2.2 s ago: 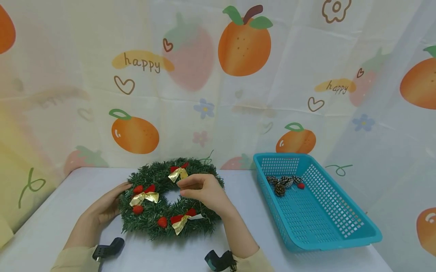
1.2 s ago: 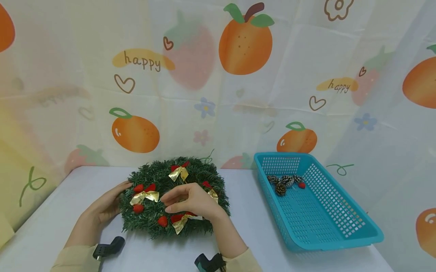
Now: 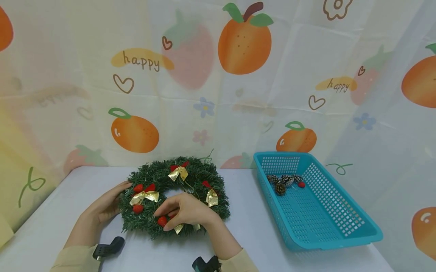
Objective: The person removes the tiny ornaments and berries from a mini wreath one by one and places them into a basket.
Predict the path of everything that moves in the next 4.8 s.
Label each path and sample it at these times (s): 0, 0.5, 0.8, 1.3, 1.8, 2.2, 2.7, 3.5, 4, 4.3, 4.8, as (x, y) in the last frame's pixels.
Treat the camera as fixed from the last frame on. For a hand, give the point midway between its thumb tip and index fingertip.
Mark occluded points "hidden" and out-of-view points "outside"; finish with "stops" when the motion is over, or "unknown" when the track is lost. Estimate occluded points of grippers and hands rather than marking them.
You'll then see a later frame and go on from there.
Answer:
small red berry ornament: (162, 221) (162, 221) (162, 221) (162, 219) (163, 214) (168, 207) (178, 197) (200, 180) (216, 172) (224, 169) (237, 164)
right hand: (157, 220) (156, 221) (156, 220) (157, 219) (158, 214) (163, 206) (174, 195) (196, 179) (212, 171) (219, 168) (232, 164)

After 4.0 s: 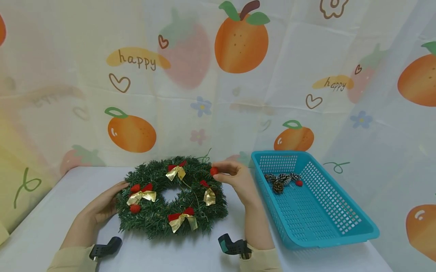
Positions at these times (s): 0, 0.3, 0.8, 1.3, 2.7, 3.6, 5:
small red berry ornament: (214, 172) (221, 168) (234, 163) (246, 161) (281, 171) (298, 238) (298, 238)
right hand: (210, 170) (217, 167) (230, 163) (243, 160) (277, 168) (286, 171) (268, 161)

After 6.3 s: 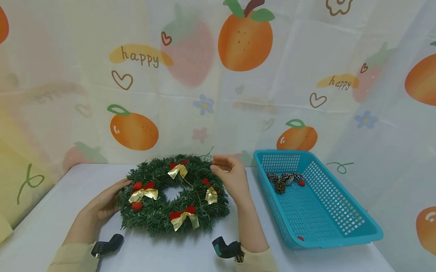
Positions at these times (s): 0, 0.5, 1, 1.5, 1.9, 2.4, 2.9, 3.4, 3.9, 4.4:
right hand: (209, 161) (184, 171) (160, 182) (140, 193) (129, 200) (130, 203) (131, 205) (130, 204) (129, 204) (131, 198)

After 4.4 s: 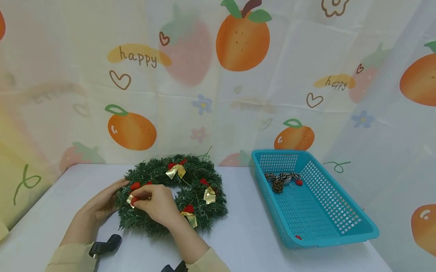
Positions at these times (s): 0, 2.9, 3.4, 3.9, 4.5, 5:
small red berry ornament: (135, 200) (217, 159) (233, 159) (246, 160) (264, 161) (277, 164)
right hand: (128, 198) (214, 157) (229, 157) (243, 157) (261, 158) (273, 160)

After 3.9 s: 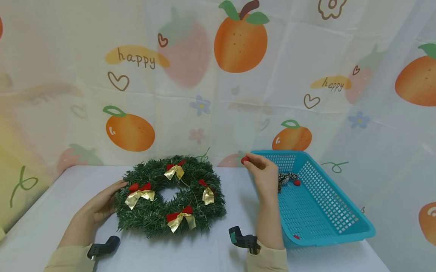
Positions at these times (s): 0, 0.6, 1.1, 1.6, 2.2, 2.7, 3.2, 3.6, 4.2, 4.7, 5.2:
small red berry ornament: (245, 160) (262, 161) (275, 164) (283, 169) hidden hidden hidden (301, 188) stops
right hand: (241, 157) (259, 158) (271, 161) (281, 165) (284, 166) (282, 165) (276, 163) (264, 160) (224, 160) (197, 168) (179, 173)

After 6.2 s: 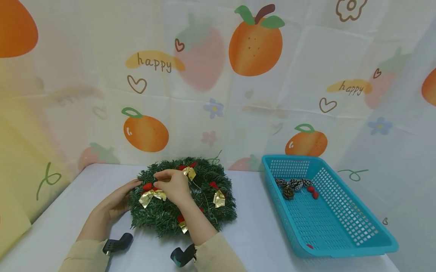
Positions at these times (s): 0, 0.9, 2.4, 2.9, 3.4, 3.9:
small red berry ornament: (148, 187) (147, 187) (148, 185) (149, 183) (155, 180) (166, 176)
right hand: (150, 179) (143, 183) (144, 183) (145, 181) (151, 179) (161, 175)

